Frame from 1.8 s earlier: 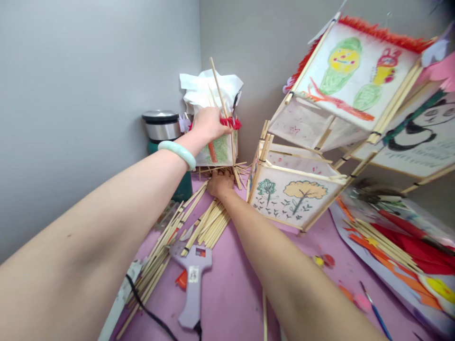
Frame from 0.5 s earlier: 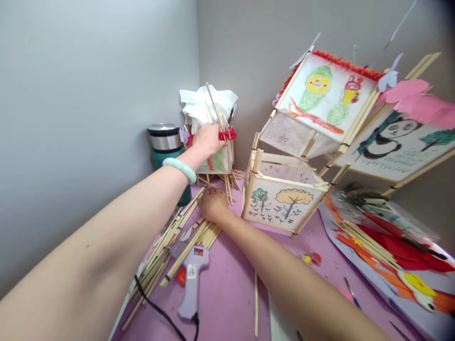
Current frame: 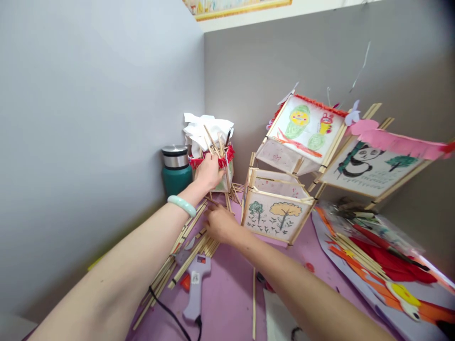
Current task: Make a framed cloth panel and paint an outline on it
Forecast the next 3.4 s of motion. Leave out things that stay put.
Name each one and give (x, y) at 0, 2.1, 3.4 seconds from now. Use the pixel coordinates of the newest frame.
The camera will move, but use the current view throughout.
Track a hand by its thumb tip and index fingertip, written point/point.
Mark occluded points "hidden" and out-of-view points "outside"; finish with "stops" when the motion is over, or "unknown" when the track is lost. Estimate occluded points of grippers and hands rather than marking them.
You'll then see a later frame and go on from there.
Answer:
red-trimmed painted lantern holding sticks: (215, 171) (221, 173) (219, 185)
bunch of white tissue sheets: (208, 133) (217, 131) (221, 145)
left hand: (224, 171)/(219, 161) (217, 172)/(219, 181) (226, 185)/(226, 187)
right hand: (205, 221)/(205, 217) (230, 190)/(230, 192) (227, 187)/(212, 170)

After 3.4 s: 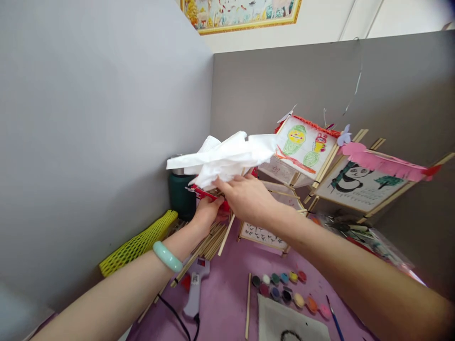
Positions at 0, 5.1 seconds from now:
right hand: (230, 197)/(217, 181) (210, 223)/(206, 206)

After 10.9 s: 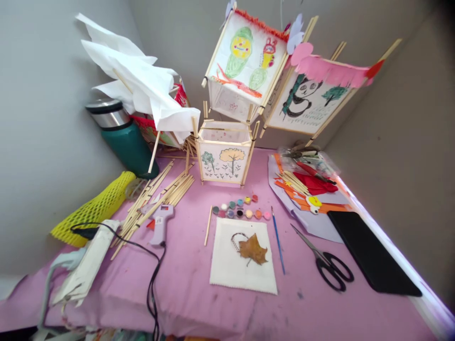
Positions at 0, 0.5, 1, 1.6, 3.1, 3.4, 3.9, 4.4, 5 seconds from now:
dried brown leaf: (253, 250) (253, 250) (253, 250) (251, 242) (245, 249) (247, 249) (245, 253) (245, 253) (235, 258)
white square cloth with outline drawing: (243, 255) (243, 255) (243, 255) (243, 255) (243, 255) (246, 256) (243, 258) (231, 269) (227, 268)

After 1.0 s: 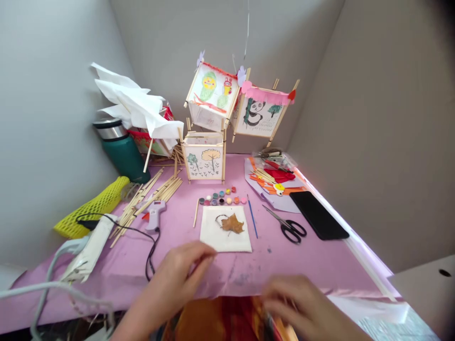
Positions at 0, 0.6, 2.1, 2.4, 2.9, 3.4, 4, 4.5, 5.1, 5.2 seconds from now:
dried brown leaf: (232, 224) (230, 218) (226, 224) (227, 222) (225, 224) (225, 224) (218, 229) (220, 230) (215, 230) (214, 233)
white square cloth with outline drawing: (225, 228) (225, 228) (225, 228) (227, 230) (224, 230) (214, 235) (211, 233) stops
left hand: (209, 261)/(216, 264) (221, 218)/(226, 211) (222, 236)/(226, 232) (228, 241)/(226, 229) (220, 246)/(221, 252) (200, 252)/(206, 244) (222, 250)/(223, 236) (223, 249)/(224, 235) (214, 255)/(219, 237) (208, 257)/(214, 240)
right hand: (263, 301)/(268, 319) (238, 220)/(234, 213) (232, 214)/(227, 211) (240, 204)/(238, 202) (241, 207)/(241, 209) (242, 225)/(244, 227) (227, 225)/(225, 224) (230, 219)/(228, 221) (219, 231)/(217, 234) (220, 231)/(217, 233)

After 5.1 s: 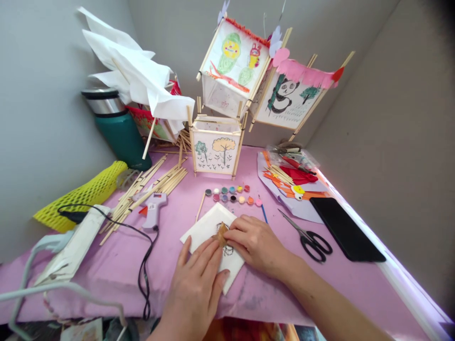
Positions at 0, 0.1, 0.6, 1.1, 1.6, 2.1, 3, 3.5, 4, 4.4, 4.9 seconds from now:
left hand: (221, 271)/(229, 249) (214, 272)/(223, 252) (220, 255)/(226, 240) (229, 259)/(237, 252) (220, 244)/(229, 242) (218, 236)/(228, 232) (218, 190)/(221, 191) (224, 189)/(223, 189) (223, 192)/(222, 192) (220, 192)/(221, 189) (223, 192)/(223, 187)
right hand: (229, 239)/(226, 241) (229, 239)/(225, 241) (229, 239)/(226, 241) (229, 239)/(226, 241) (229, 238)/(226, 240) (242, 221)/(236, 219) (227, 189)/(225, 190) (226, 187)/(223, 185) (225, 189)/(222, 189) (227, 191)/(225, 192) (229, 183)/(227, 186)

